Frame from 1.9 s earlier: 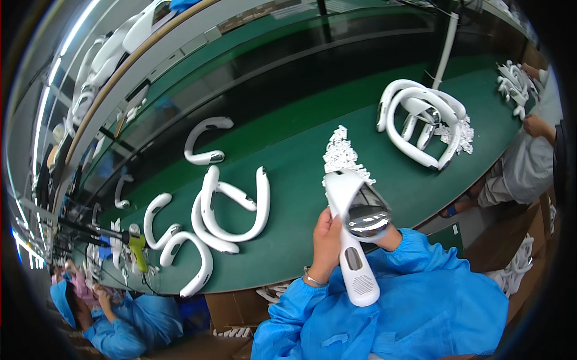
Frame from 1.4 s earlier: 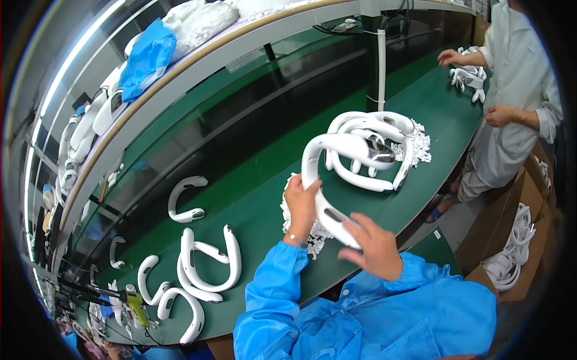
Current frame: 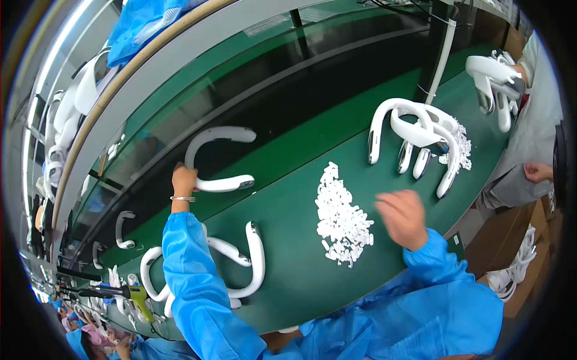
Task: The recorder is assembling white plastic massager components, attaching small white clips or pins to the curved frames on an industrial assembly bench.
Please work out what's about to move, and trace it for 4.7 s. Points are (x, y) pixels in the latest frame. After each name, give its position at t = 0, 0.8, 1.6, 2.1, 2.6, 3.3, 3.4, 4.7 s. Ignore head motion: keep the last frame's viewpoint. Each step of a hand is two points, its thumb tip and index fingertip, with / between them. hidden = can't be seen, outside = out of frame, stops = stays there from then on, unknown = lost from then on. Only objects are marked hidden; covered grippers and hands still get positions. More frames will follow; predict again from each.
white U-shaped neck massager: (191, 155) (334, 264) (348, 252) (369, 267) (380, 290) (384, 267) (382, 263) (453, 143)
left hand: (192, 174)/(188, 174) (342, 256)/(336, 241) (354, 263)/(340, 242) (364, 280)/(348, 255) (366, 283)/(355, 262) (369, 277)/(365, 256) (370, 275)/(365, 255) (310, 250)/(302, 237)
right hand: (396, 209)/(393, 202) (360, 235)/(352, 232) (356, 261)/(349, 244) (362, 274)/(354, 257) (375, 288)/(364, 274) (378, 271)/(374, 263) (379, 270)/(374, 262) (444, 190)/(461, 179)

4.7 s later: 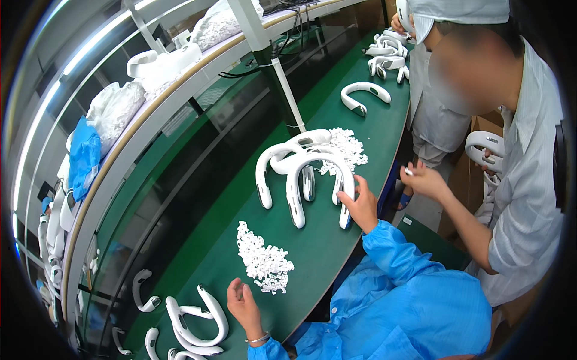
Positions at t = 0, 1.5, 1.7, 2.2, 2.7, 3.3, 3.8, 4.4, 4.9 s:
white U-shaped neck massager: (320, 157) (312, 183) stops
white U-shaped neck massager: (136, 288) (136, 288) (136, 288) (148, 270) (145, 248) (235, 296) (260, 286) (259, 296) (254, 296)
small white plastic clip: hidden (312, 246) (307, 247) (299, 256) (283, 254) (291, 268) hidden hidden hidden
left hand: (245, 287)/(237, 280) (200, 339)/(191, 335) (175, 335)/(166, 331) (152, 278)/(148, 280) (154, 267)/(154, 268) (262, 301)/(273, 298) (295, 299)/(279, 286) (282, 305)/(273, 294) (274, 299)/(271, 292)
right hand: (339, 196)/(356, 178) (350, 252)/(351, 251) (312, 256)/(313, 248) (304, 257)/(297, 251) (289, 254)/(284, 251) (299, 270)/(292, 269) (290, 299)/(284, 293) (283, 304)/(273, 288) (277, 301)/(271, 293)

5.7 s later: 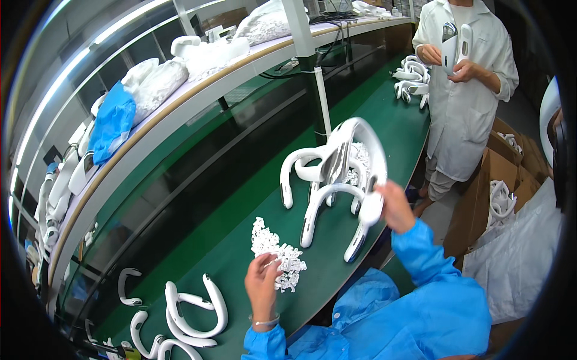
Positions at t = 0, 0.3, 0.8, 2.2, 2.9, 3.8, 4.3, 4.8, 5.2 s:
white U-shaped neck massager: (365, 130) (393, 117) (373, 117) (379, 119) stops
white U-shaped neck massager: (201, 335) (201, 335) (201, 335) (220, 267) (257, 272) (274, 296) (280, 287) (275, 292) (279, 288)
left hand: (274, 264)/(268, 254) (232, 300)/(230, 295) (180, 324)/(172, 325) (245, 297)/(243, 293) (282, 291)/(268, 279) (288, 304)/(273, 291) (296, 307)/(277, 292) (288, 310)/(272, 296) (283, 301)/(271, 290)
right hand: (376, 187)/(373, 189) (396, 135)/(394, 145) (399, 139)/(399, 132) (289, 249)/(286, 248) (285, 275)/(280, 273) (290, 299)/(285, 297) (292, 305)/(284, 290) (288, 303)/(279, 292) (292, 310)/(282, 297)

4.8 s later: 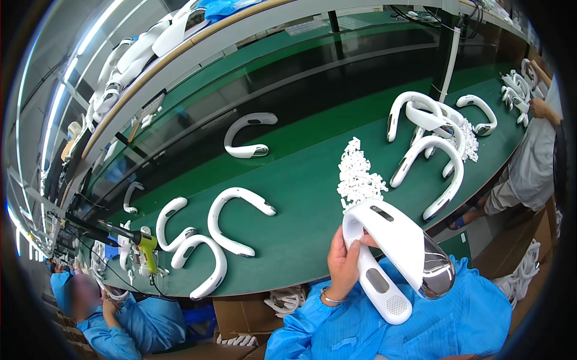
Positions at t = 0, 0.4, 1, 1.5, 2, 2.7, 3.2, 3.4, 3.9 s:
white U-shaped neck massager: (362, 216) (364, 213) (426, 172) (516, 149) (506, 126) (501, 120) stops
white U-shaped neck massager: (231, 134) (231, 134) (231, 134) (231, 134) (231, 134) (276, 108) (279, 162) (302, 193) (349, 192)
left hand: (357, 242)/(346, 222) (354, 231)/(347, 215) (431, 180)/(422, 168) (315, 234)/(305, 224) (317, 227)/(307, 219) (286, 126)/(287, 129) (309, 190)/(301, 176) (328, 214)/(324, 202) (345, 224)/(339, 207)
right hand: (369, 233)/(362, 219) (360, 244)/(355, 226) (434, 235)/(418, 217) (499, 181)/(498, 181) (497, 137)/(499, 144) (381, 208)/(376, 198) (373, 197)/(372, 188) (358, 206)/(352, 198) (353, 217)/(349, 209)

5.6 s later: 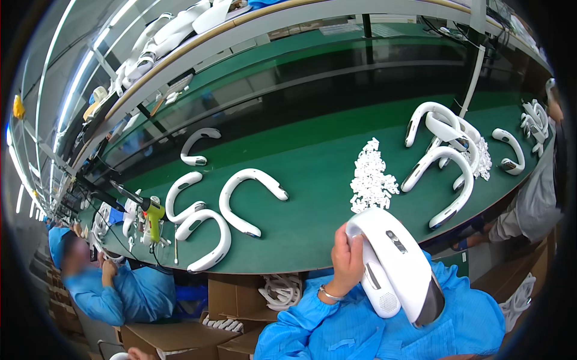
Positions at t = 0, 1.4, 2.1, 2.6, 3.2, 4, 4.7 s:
white U-shaped neck massager: (371, 229) (515, 172) (514, 143) stops
white U-shaped neck massager: (187, 146) (187, 146) (226, 128) (278, 117) (370, 195) (345, 207) (342, 202)
small white plastic clip: hidden hidden hidden (387, 203) (372, 223) hidden hidden
left hand: (357, 236)/(353, 222) (223, 158)/(217, 154) (217, 154)/(213, 153) (253, 164)/(255, 163) (357, 232)/(357, 221) (356, 235)/(360, 228) (353, 235)/(350, 223)
right hand: (365, 236)/(360, 222) (509, 186)/(514, 182) (384, 215)/(384, 200) (391, 206)/(384, 200) (381, 219)/(373, 213) (370, 223)/(366, 224) (365, 232)/(357, 228)

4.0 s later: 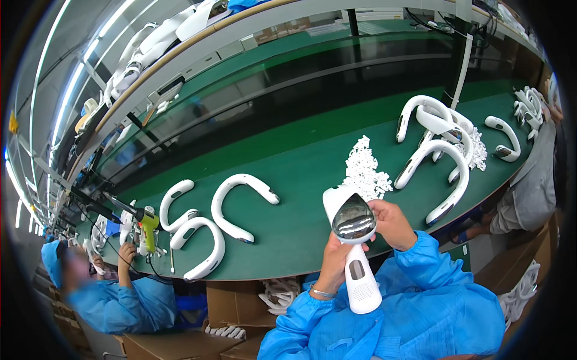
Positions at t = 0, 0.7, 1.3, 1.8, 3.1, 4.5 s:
white U-shaped neck massager: (337, 205) (335, 201) (351, 209) (358, 224) (372, 245) (355, 212)
left hand: (353, 234)/(357, 227) (349, 234)/(346, 223) (357, 239)/(349, 225) (357, 248)/(346, 229) (374, 256)/(354, 237) (351, 240)/(358, 232)
right hand: (367, 221)/(363, 223) (362, 231)/(354, 227) (359, 235)/(358, 227) (360, 239)/(357, 229) (368, 253)/(359, 238) (366, 238)/(367, 234)

